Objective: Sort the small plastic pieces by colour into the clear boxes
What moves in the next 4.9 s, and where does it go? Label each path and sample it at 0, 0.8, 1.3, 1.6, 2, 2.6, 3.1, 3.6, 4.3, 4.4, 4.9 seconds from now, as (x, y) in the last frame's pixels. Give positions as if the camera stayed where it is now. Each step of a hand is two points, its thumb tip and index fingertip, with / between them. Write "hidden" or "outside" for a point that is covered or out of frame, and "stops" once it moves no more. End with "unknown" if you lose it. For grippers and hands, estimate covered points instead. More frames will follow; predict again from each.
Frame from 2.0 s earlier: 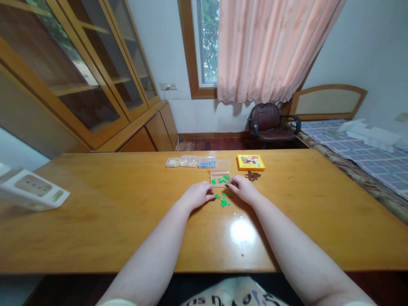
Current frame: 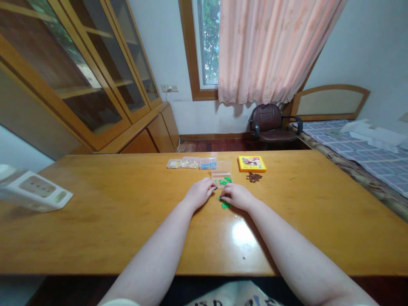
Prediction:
left hand: (214, 189)/(216, 188) (216, 198)/(216, 198) (216, 194)/(220, 191) (218, 198)/(219, 198) (217, 198)/(217, 198) (212, 191)/(212, 190) (214, 189)/(214, 190) (219, 198)/(221, 197) (221, 202)/(222, 201) (221, 200)/(222, 200) (217, 194)/(219, 193)
right hand: (222, 199)/(221, 198) (226, 191)/(226, 191) (226, 195)/(226, 197) (225, 194)/(226, 196) (227, 183)/(226, 178) (221, 199)/(220, 198) (221, 197)/(222, 199) (229, 182)/(228, 182) (233, 197)/(229, 195) (233, 195)/(230, 195) (232, 193)/(232, 195)

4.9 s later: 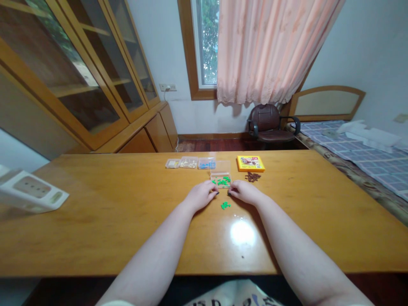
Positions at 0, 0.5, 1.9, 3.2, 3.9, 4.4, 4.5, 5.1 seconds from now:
small green plastic piece: (229, 193) (226, 184) hidden hidden hidden hidden hidden hidden
left hand: (216, 194)/(218, 192) (223, 211)/(222, 203) (218, 200)/(217, 199) (216, 202)/(215, 200) (213, 186)/(215, 181) (225, 205)/(227, 201) (225, 205)/(227, 202) (220, 202)/(221, 202)
right hand: (230, 193)/(231, 195) (229, 186)/(227, 186) (228, 195)/(228, 198) (223, 199)/(222, 200) (224, 196)/(223, 198) (228, 184)/(227, 185) (228, 187)/(229, 190) (229, 198)/(227, 200)

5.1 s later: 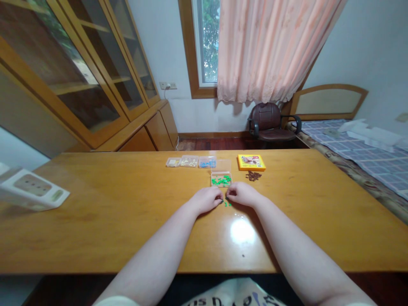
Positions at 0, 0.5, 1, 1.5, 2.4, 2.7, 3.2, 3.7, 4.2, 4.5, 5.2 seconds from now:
left hand: (221, 201)/(222, 201) (215, 185)/(217, 182) (225, 204)/(228, 203) (220, 189)/(221, 188) (220, 203)/(219, 202) (217, 185)/(218, 184) (211, 181)/(211, 173) (217, 190)/(211, 167) (218, 193)/(208, 166) (218, 194)/(217, 175) (220, 195)/(220, 180)
right hand: (230, 197)/(228, 199) (229, 195)/(227, 197) (228, 181)/(227, 179) (231, 202)/(235, 199) (229, 199)/(227, 201) (228, 199)/(227, 200) (231, 178)/(226, 175) (228, 179)/(235, 162) (232, 178)/(228, 174) (225, 188)/(221, 184) (226, 192)/(224, 180)

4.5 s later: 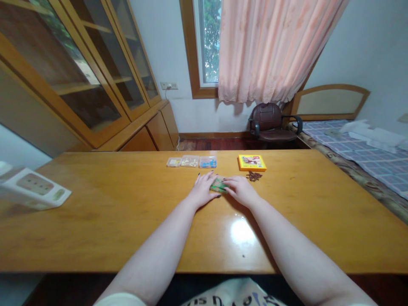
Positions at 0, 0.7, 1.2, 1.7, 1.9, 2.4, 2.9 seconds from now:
clear plastic box with hinged lid: (219, 184) (222, 179) (226, 166) (223, 163) stops
yellow box with picture label: (252, 162) (252, 162) (252, 162) (252, 162) (253, 163) (253, 168) (237, 183)
right hand: (225, 188)/(222, 184) (226, 192)/(224, 180) (227, 174)/(228, 169) (225, 170)/(225, 164) (234, 164)/(234, 157) (252, 174)/(250, 166) (234, 192)/(234, 179)

